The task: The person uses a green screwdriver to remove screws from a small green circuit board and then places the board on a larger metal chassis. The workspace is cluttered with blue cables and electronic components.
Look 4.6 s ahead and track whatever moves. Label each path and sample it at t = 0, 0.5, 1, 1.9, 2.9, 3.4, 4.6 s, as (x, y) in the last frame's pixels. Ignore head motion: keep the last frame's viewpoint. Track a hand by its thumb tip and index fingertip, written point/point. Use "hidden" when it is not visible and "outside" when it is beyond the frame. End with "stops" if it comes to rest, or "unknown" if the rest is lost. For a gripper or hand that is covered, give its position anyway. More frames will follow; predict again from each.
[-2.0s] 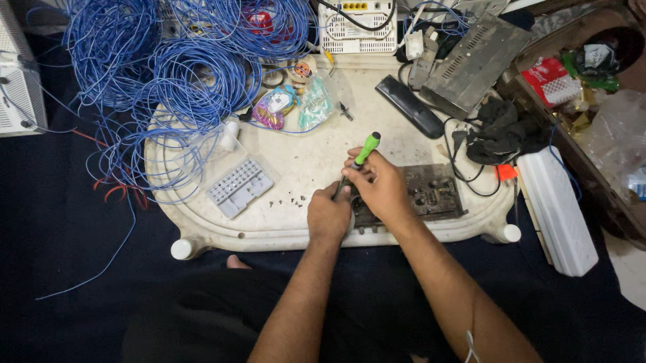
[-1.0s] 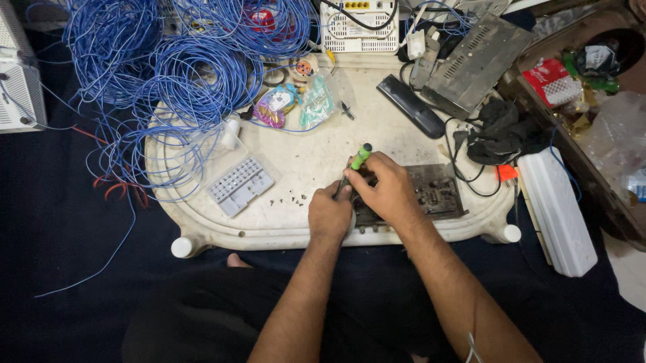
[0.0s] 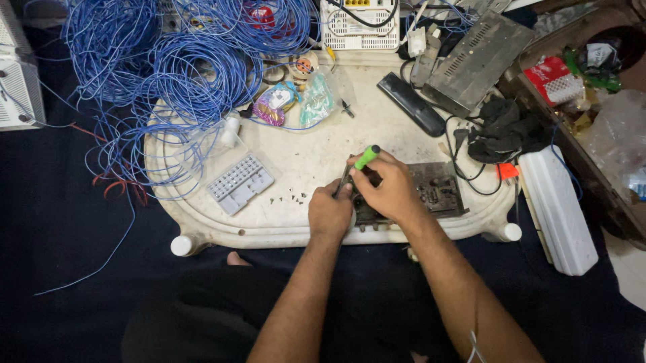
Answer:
green screwdriver: (363, 160) (363, 166) (360, 166) (378, 156) (371, 167) (368, 170) (381, 165)
right hand: (353, 171)/(352, 162) (345, 173)/(355, 163) (343, 175)/(346, 166) (356, 166)/(364, 158) (356, 175)/(356, 169) (346, 173)/(363, 172) (372, 167)/(379, 158)

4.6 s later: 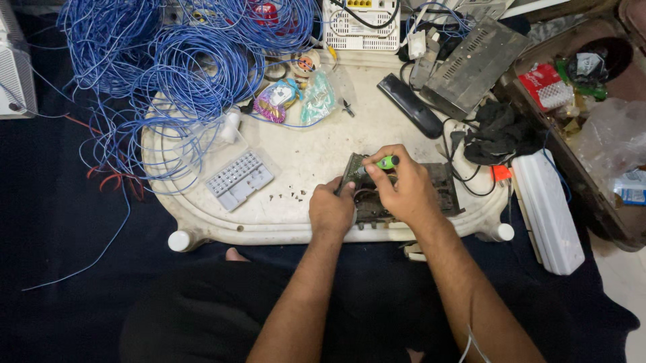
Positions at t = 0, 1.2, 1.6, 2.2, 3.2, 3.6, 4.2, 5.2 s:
green screwdriver: (381, 164) (364, 174) (370, 179) (365, 182) (374, 183) (367, 183) stops
right hand: (371, 166)/(378, 157) (366, 171)/(377, 170) (371, 189)/(380, 183) (363, 190)/(371, 183) (367, 183)/(378, 169) (368, 194)/(379, 189) (374, 192)/(373, 182) (364, 184)/(377, 178)

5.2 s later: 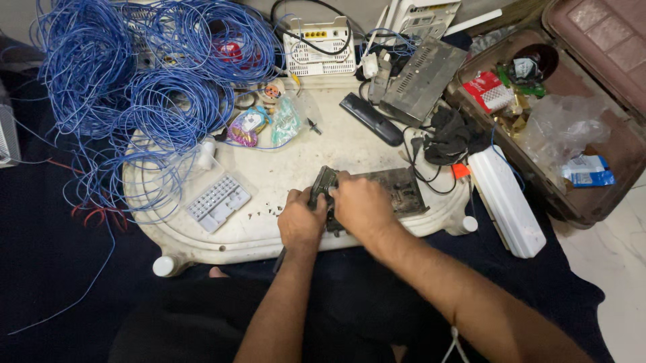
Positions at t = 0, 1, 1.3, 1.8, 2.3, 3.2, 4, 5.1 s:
green screwdriver: (335, 189) (339, 187) (341, 189) (335, 191) (335, 190) (340, 190) (349, 195) (342, 186)
left hand: (322, 196)/(312, 189) (322, 196)/(310, 190) (322, 196)/(309, 191) (322, 197)/(311, 193) (324, 196)/(312, 192) (323, 196)/(311, 191) (312, 188)/(317, 191) (311, 193)/(302, 189)
right hand: (332, 192)/(344, 186) (337, 188)/(349, 198) (343, 198)/(347, 188) (332, 195)/(345, 198) (336, 200)/(344, 188) (335, 189)/(343, 202) (340, 197)/(343, 188) (336, 190)/(342, 171)

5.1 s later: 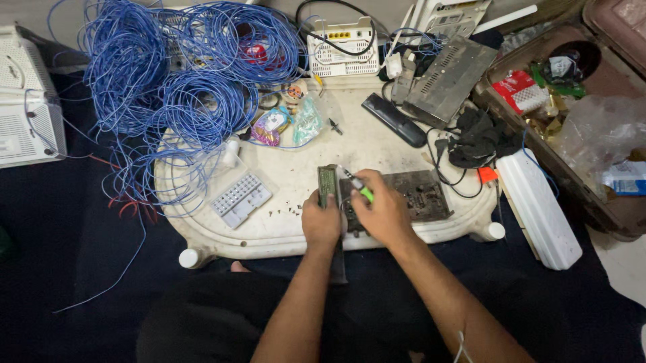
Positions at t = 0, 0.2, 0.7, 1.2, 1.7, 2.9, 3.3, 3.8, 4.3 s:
green screwdriver: (360, 188) (316, 192) (276, 200) (322, 167) (360, 180) (367, 174) (361, 180) (367, 178) (371, 176)
long black panel with small green circuit board: (328, 192) (322, 178) (322, 179) (317, 196) (331, 187) (345, 187) (340, 189) (345, 188) (348, 191)
left hand: (330, 194)/(322, 190) (336, 201)/(326, 201) (336, 203)/(327, 198) (323, 194)/(310, 190) (333, 190)/(327, 184) (350, 192)/(336, 176) (345, 193)/(335, 182) (351, 194)/(338, 179) (354, 198)/(343, 179)
right hand: (354, 192)/(361, 173) (310, 199)/(312, 189) (292, 201)/(292, 201) (309, 175)/(317, 171) (347, 185)/(348, 177) (352, 173)/(358, 172) (349, 181)/(354, 173) (355, 177)/(357, 174) (357, 176)/(356, 181)

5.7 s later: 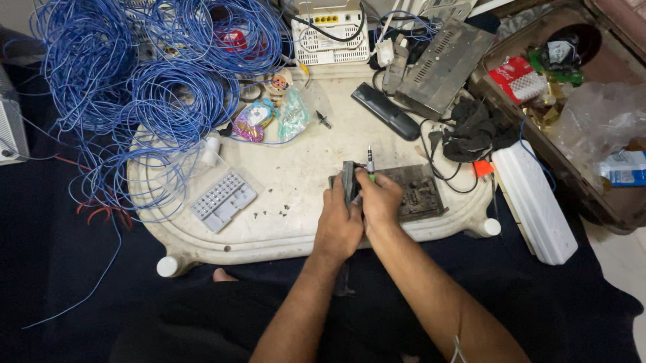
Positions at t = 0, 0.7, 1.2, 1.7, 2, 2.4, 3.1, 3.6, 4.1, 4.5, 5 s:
green screwdriver: (370, 168) (367, 171) (367, 173) (362, 175) (357, 181) (357, 182) (374, 177) (366, 178) (367, 173) (361, 160) (348, 162)
long black panel with small green circuit board: (349, 188) (346, 188) (347, 189) (344, 190) (339, 189) (337, 189) (332, 189) (335, 189) (335, 189) (330, 189) (328, 190)
left hand: (355, 203)/(337, 171) (352, 204)/(338, 174) (352, 205)/(339, 176) (348, 206)/(344, 179) (346, 200)/(337, 172) (342, 199)/(337, 178) (333, 195)/(324, 176) (335, 196)/(321, 175) (335, 195)/(322, 171) (332, 200)/(311, 169) (330, 194)/(317, 164)
right hand: (360, 170)/(360, 181) (356, 170)/(358, 176) (359, 172)/(367, 169) (355, 174)/(360, 171) (349, 179)/(354, 169) (345, 180)/(352, 168) (365, 176)/(365, 163) (359, 181)/(359, 169) (369, 177)/(364, 157) (363, 164)/(363, 134) (350, 166)/(356, 133)

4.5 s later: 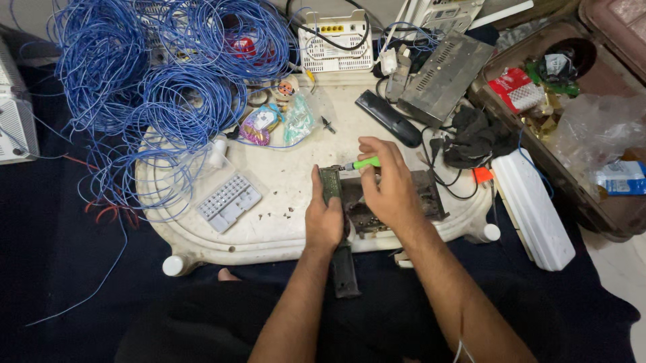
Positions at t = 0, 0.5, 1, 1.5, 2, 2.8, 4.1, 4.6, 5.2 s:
green screwdriver: (363, 163) (351, 165) (352, 165) (351, 163) (350, 164) (346, 164) (351, 161) (351, 170) (356, 166)
right hand: (365, 167)/(366, 137) (353, 169)/(359, 137) (349, 164)/(355, 151) (344, 165)/(358, 153) (349, 168)/(362, 162) (349, 169)/(357, 157) (352, 168)/(359, 151) (346, 174)/(348, 158) (343, 167)/(354, 146)

